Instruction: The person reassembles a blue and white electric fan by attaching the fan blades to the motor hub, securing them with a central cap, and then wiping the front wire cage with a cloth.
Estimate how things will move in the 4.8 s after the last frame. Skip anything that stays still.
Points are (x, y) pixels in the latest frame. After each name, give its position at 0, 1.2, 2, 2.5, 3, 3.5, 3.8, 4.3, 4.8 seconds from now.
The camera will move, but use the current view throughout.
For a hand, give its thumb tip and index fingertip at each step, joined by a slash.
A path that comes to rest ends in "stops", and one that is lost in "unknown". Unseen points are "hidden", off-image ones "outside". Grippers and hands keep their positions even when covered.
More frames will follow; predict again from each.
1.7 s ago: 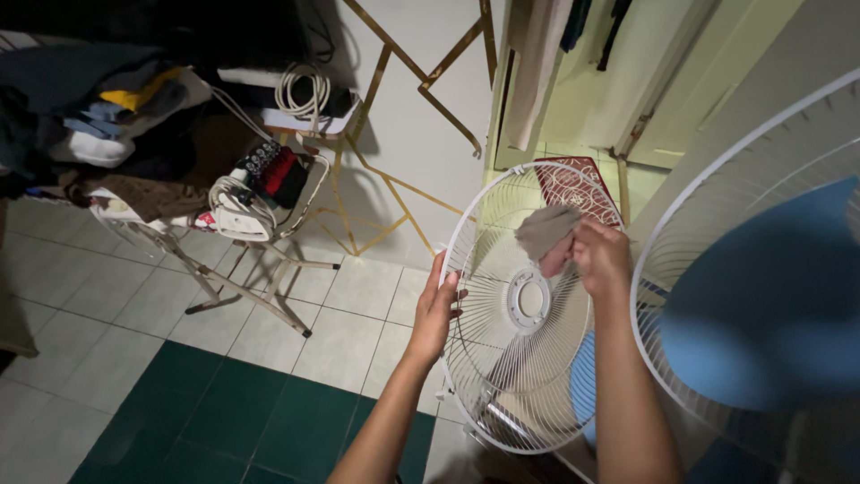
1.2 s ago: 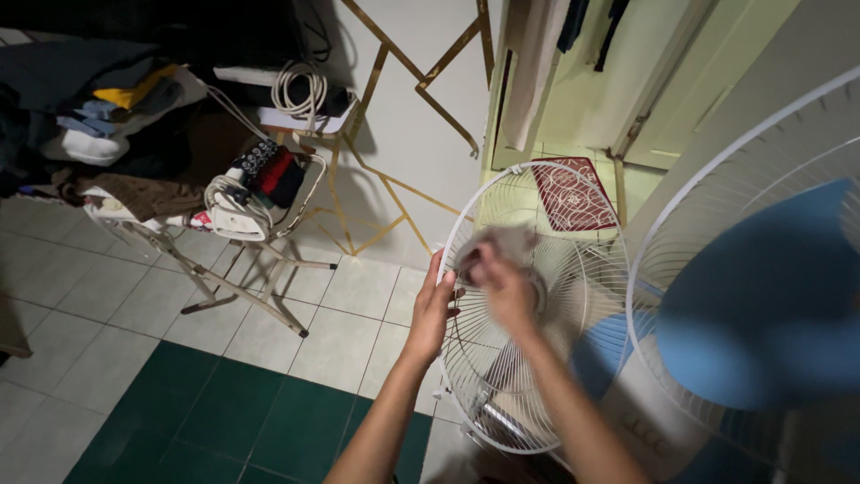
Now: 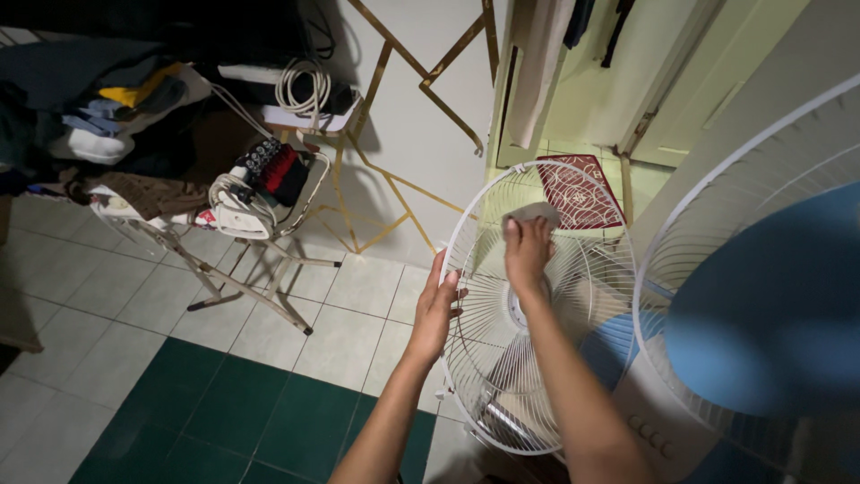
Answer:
pinkish-gray cloth: (532, 221) (595, 264) (554, 355) (469, 266) (474, 303) (482, 328) (534, 348) (577, 347) (551, 377)
right hand: (515, 225)/(516, 223) (585, 275)/(585, 258) (547, 372)/(544, 361) (462, 299)/(466, 266) (466, 345)/(465, 312) (479, 360)/(474, 334) (530, 377)/(521, 355) (575, 368)/(569, 356) (536, 396)/(531, 391)

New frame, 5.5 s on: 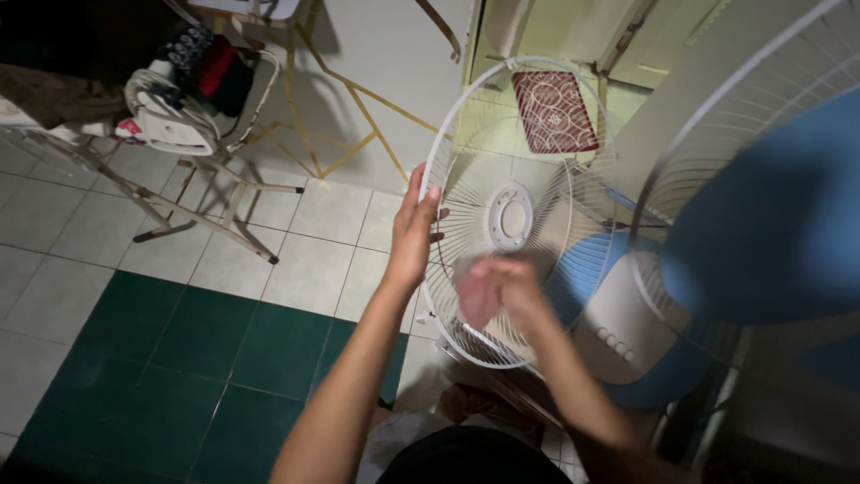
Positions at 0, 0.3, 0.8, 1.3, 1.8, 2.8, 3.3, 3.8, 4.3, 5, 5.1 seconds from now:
pinkish-gray cloth: (481, 293) (505, 242) (525, 121) (501, 123) (508, 127) (462, 178) (453, 227) (478, 269) (498, 293) (534, 304) (535, 302)
right hand: (481, 264)/(472, 265) (536, 207)/(500, 205) (509, 124)/(520, 105) (495, 148)/(497, 116) (499, 152)/(502, 120) (454, 219)/(444, 189) (450, 271)/(439, 247) (473, 307)/(464, 284) (496, 320)/(487, 304) (529, 309)/(524, 304) (534, 304)/(528, 301)

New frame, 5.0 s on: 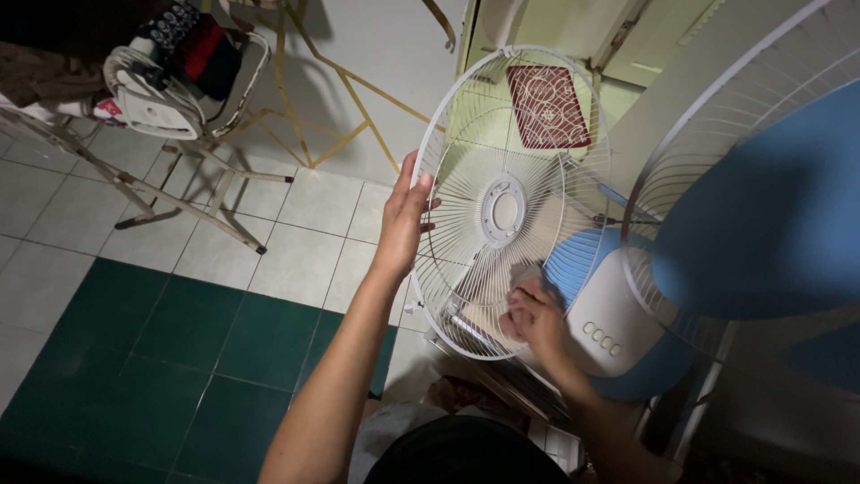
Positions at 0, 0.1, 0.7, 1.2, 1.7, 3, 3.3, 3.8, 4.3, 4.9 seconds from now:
pinkish-gray cloth: (523, 296) (525, 294) (562, 258) (525, 135) (524, 123) (561, 240) (545, 270) (502, 224) (463, 210) (456, 232)
right hand: (518, 302)/(513, 296) (523, 297)/(517, 293) (568, 255)/(563, 237) (529, 137)/(527, 127) (518, 150)/(514, 117) (548, 249)/(545, 239) (540, 275)/(534, 264) (534, 213)/(519, 197) (449, 237)/(464, 198) (442, 258)/(456, 219)

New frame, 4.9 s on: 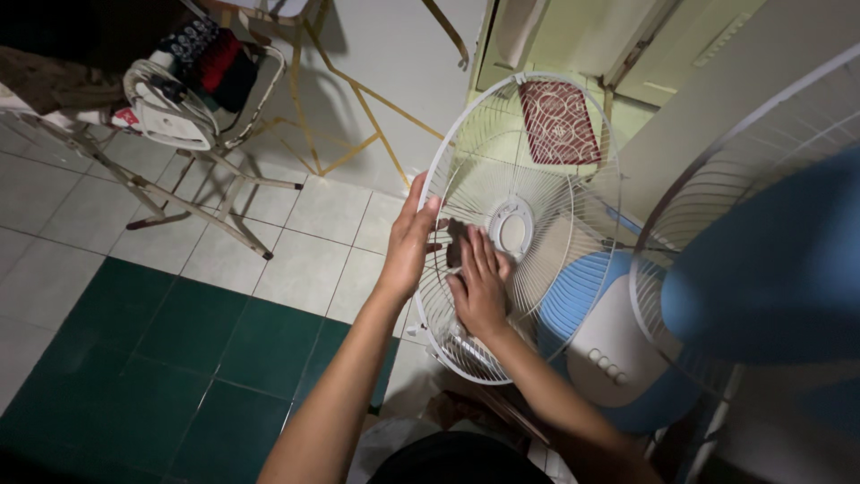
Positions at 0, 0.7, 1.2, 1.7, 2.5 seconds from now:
pinkish-gray cloth: (464, 249) (521, 311) (536, 185) (511, 181) (485, 182)
right hand: (449, 274)/(463, 237) (519, 316)/(514, 295) (579, 173)/(573, 160) (499, 186)/(509, 165) (482, 191)/(493, 160)

